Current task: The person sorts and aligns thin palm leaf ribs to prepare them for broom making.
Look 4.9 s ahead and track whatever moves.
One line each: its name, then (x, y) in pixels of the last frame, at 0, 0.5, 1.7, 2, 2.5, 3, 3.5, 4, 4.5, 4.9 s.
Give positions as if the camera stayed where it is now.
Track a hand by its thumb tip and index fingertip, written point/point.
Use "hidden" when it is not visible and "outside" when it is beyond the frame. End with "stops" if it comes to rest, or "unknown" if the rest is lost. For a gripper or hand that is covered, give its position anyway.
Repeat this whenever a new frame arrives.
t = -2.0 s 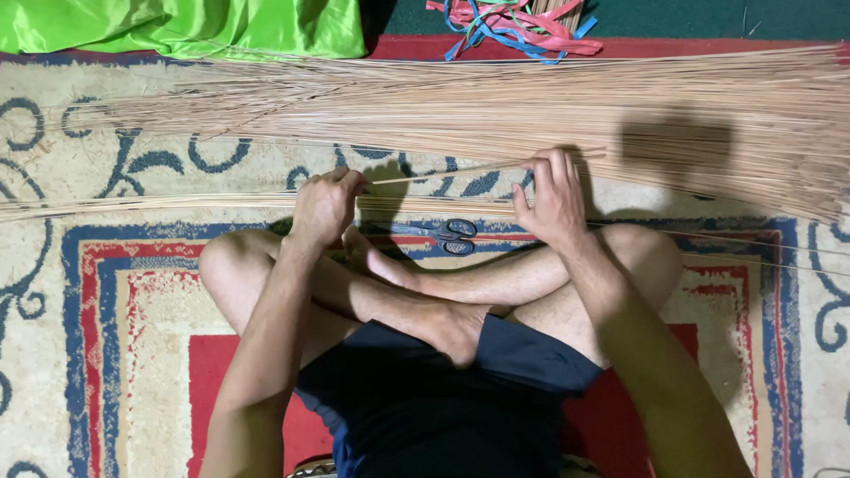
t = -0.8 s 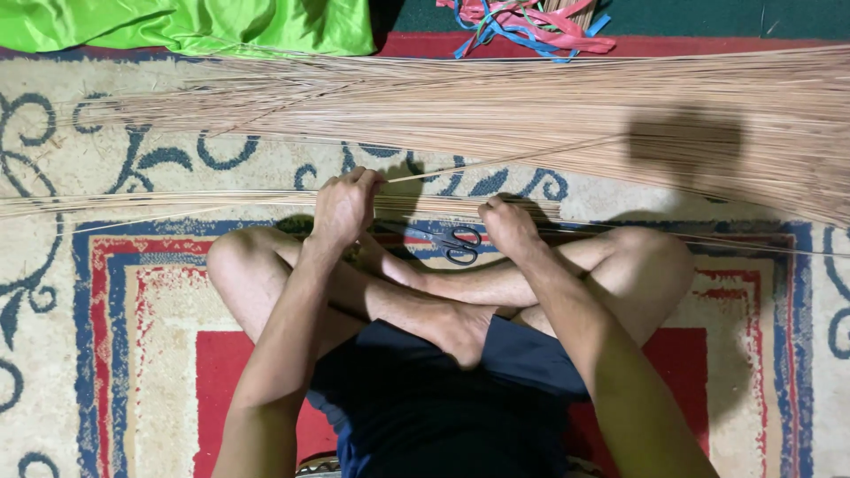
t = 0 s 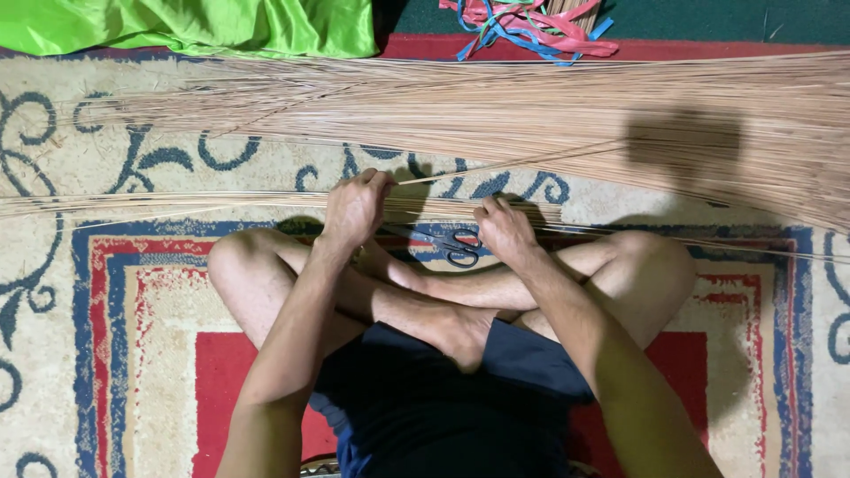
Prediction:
small bunch of thin palm ribs: (394, 185) (407, 204) (398, 201) (383, 203) (372, 200) (368, 199) (367, 204) (353, 214) (348, 219) (346, 220)
left hand: (389, 189)/(390, 186) (413, 211)/(415, 204) (414, 227)/(415, 198) (394, 232)/(394, 197) (369, 224)/(372, 197) (356, 225)/(359, 197) (343, 221)/(352, 202) (338, 221)/(337, 216) (325, 230)/(330, 220) (315, 244)/(328, 222)
right hand: (483, 226)/(483, 218) (450, 222)/(451, 223) (497, 212)/(490, 208) (507, 211)/(504, 208) (518, 204)/(514, 200) (539, 200)/(533, 194) (551, 183)/(556, 170) (591, 156)/(612, 143) (606, 152)/(637, 131) (614, 153)/(631, 130)

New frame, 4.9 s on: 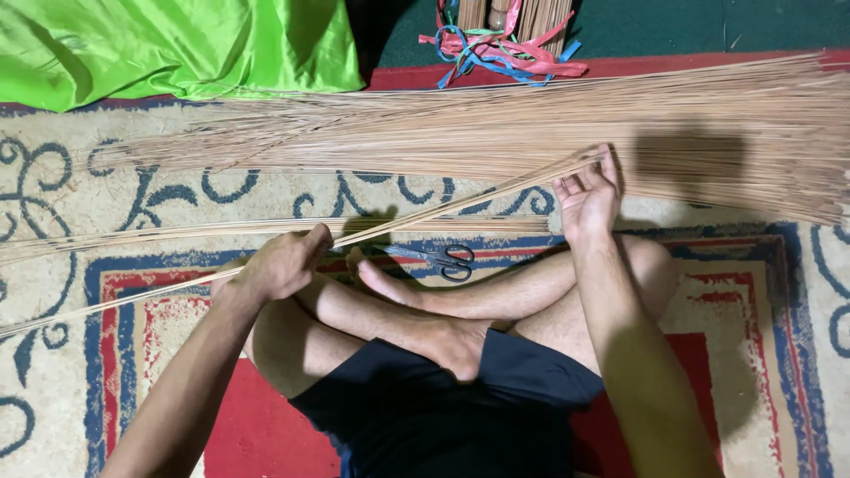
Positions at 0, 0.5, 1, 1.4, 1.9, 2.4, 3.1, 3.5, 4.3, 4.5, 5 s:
small bunch of thin palm ribs: (340, 242) (336, 249) (350, 227) (360, 235) (357, 202) (349, 195) stops
left hand: (312, 265)/(324, 245) (315, 265)/(317, 257) (397, 223)/(396, 223) (413, 242)/(411, 241) (412, 212)/(407, 208) (363, 206)/(364, 199) (363, 196)/(367, 191) (363, 197)/(364, 193) (392, 223)/(386, 218) (394, 224)/(386, 219) (405, 227)/(395, 230)
right hand: (590, 164)/(605, 142) (593, 163)/(601, 151) (577, 175)/(545, 181) (585, 160)/(535, 166) (515, 208)/(511, 198) (519, 206)/(522, 199) (532, 203)/(526, 192) (529, 202)/(525, 193) (518, 198)/(522, 196) (508, 210)/(509, 203) (502, 221)/(505, 219)

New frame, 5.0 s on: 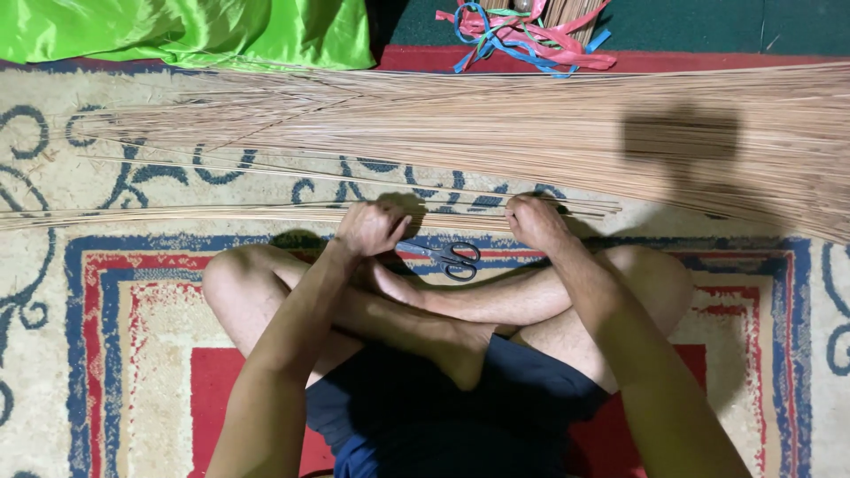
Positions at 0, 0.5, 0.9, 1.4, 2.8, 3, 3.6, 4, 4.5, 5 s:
single thin palm rib: hidden hidden (394, 214) (372, 211) (378, 215) (397, 211) (392, 186) (433, 192) (445, 218) (430, 219)
left hand: (408, 221)/(397, 223) (413, 203)/(408, 196) (410, 232)/(402, 224) (370, 222)/(361, 232) (378, 224)/(380, 231) (401, 228)/(396, 232) (386, 195)/(379, 199) (432, 230)/(428, 212) (436, 229)/(437, 225) (414, 232)/(412, 233)
right hand: (508, 218)/(511, 216) (519, 221)/(519, 216) (509, 228)/(508, 222) (560, 217)/(556, 192) (560, 189)/(562, 201) (520, 212)/(516, 213) (542, 200)/(542, 208) (531, 218)/(528, 219) (482, 227)/(471, 228) (499, 235)/(492, 234)

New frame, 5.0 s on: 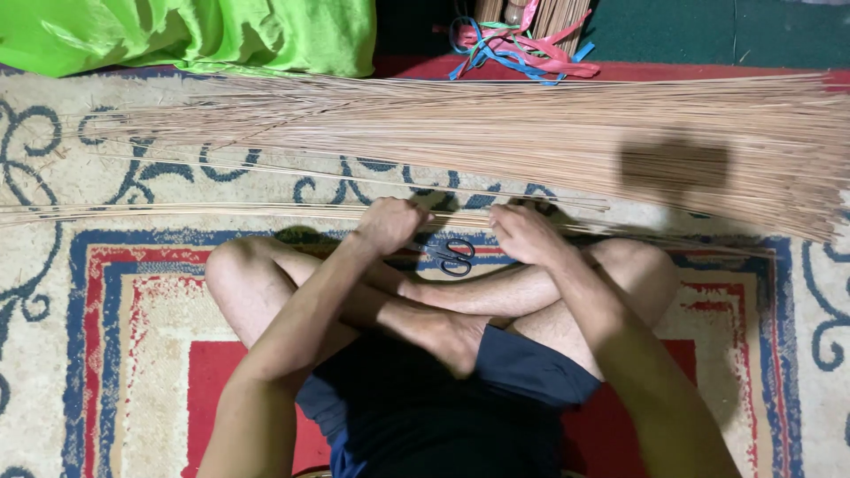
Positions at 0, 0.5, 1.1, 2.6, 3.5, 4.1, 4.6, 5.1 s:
black-handled scissors: (441, 254) (441, 254) (441, 254) (441, 254) (437, 252) (445, 274) (440, 287) (422, 274)
single thin palm rib: (430, 215) (408, 211) (405, 219) (396, 218) (390, 213) stops
left hand: (415, 227)/(412, 230) (389, 227)/(388, 225) (413, 226)/(412, 229) (396, 221)/(397, 218) (395, 220)/(395, 218) stops
right hand: (496, 230)/(489, 230) (528, 227)/(523, 228) (494, 228)/(482, 227) (491, 224)/(485, 229) (450, 268)/(457, 249) (448, 287)/(449, 294) (434, 311)/(442, 314) (414, 285)/(422, 298)

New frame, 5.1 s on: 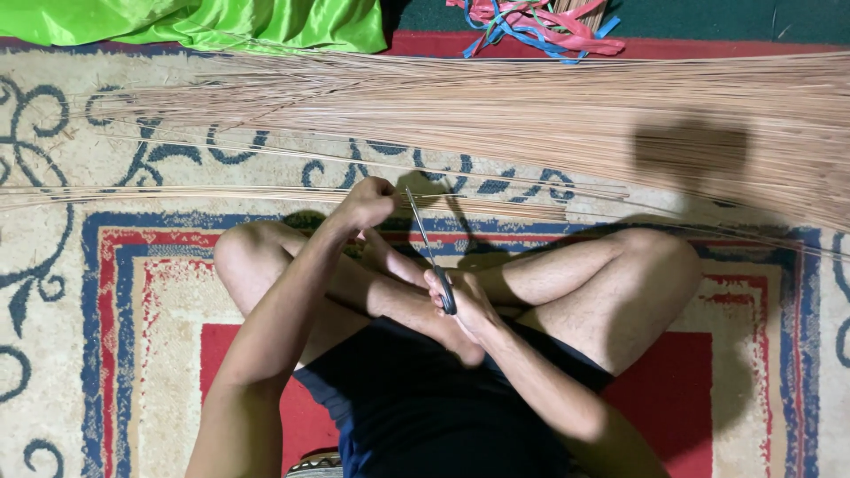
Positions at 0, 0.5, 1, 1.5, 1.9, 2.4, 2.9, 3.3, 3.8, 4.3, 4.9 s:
black-handled scissors: (433, 262) (427, 259) (425, 257) (421, 250) (419, 250) (457, 236) (463, 240) stops
left hand: (407, 201)/(400, 207) (406, 202)/(400, 207) (407, 205)/(401, 209) (399, 201)/(396, 208) (402, 206)/(396, 212) (412, 183)/(416, 178) (415, 173)/(422, 167) (418, 170)/(424, 167) (438, 167)/(443, 162) (440, 167)/(444, 161) (454, 167)/(454, 157)
right hand: (425, 273)/(433, 286) (420, 269)/(427, 287) (415, 263)/(425, 285) (411, 251)/(421, 275) (408, 253)/(419, 277) (471, 250)/(482, 238) (488, 203)/(492, 199) (496, 186)/(496, 182) (480, 182)/(482, 182) (478, 180)/(483, 183) (482, 168)/(487, 166)

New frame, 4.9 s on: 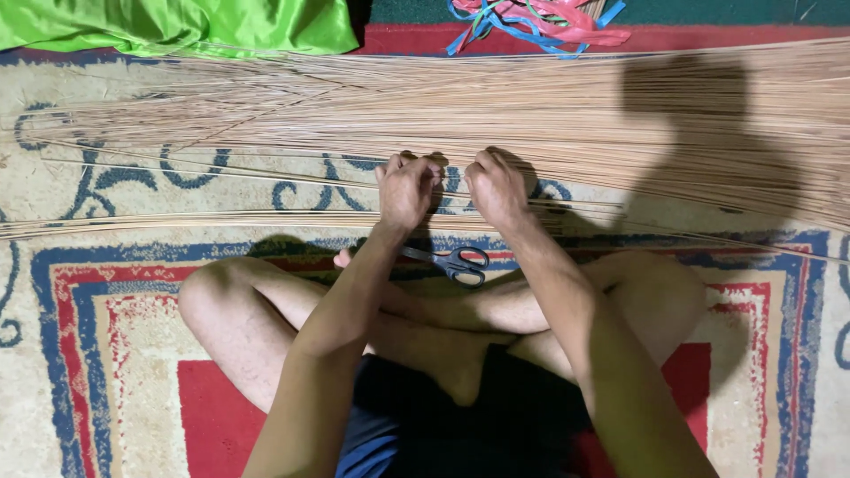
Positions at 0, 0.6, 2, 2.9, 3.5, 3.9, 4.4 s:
left hand: (436, 181)/(436, 172) (361, 206)/(362, 201) (412, 204)/(408, 203) (349, 195)/(342, 168) (430, 194)/(415, 187) (339, 168)/(364, 155) (223, 155)/(243, 144)
right hand: (467, 181)/(472, 179) (504, 212)/(505, 213) (575, 221)/(577, 215) (570, 212)/(565, 211) (513, 215)/(513, 214) (510, 219)/(515, 222) (541, 207)/(538, 207)

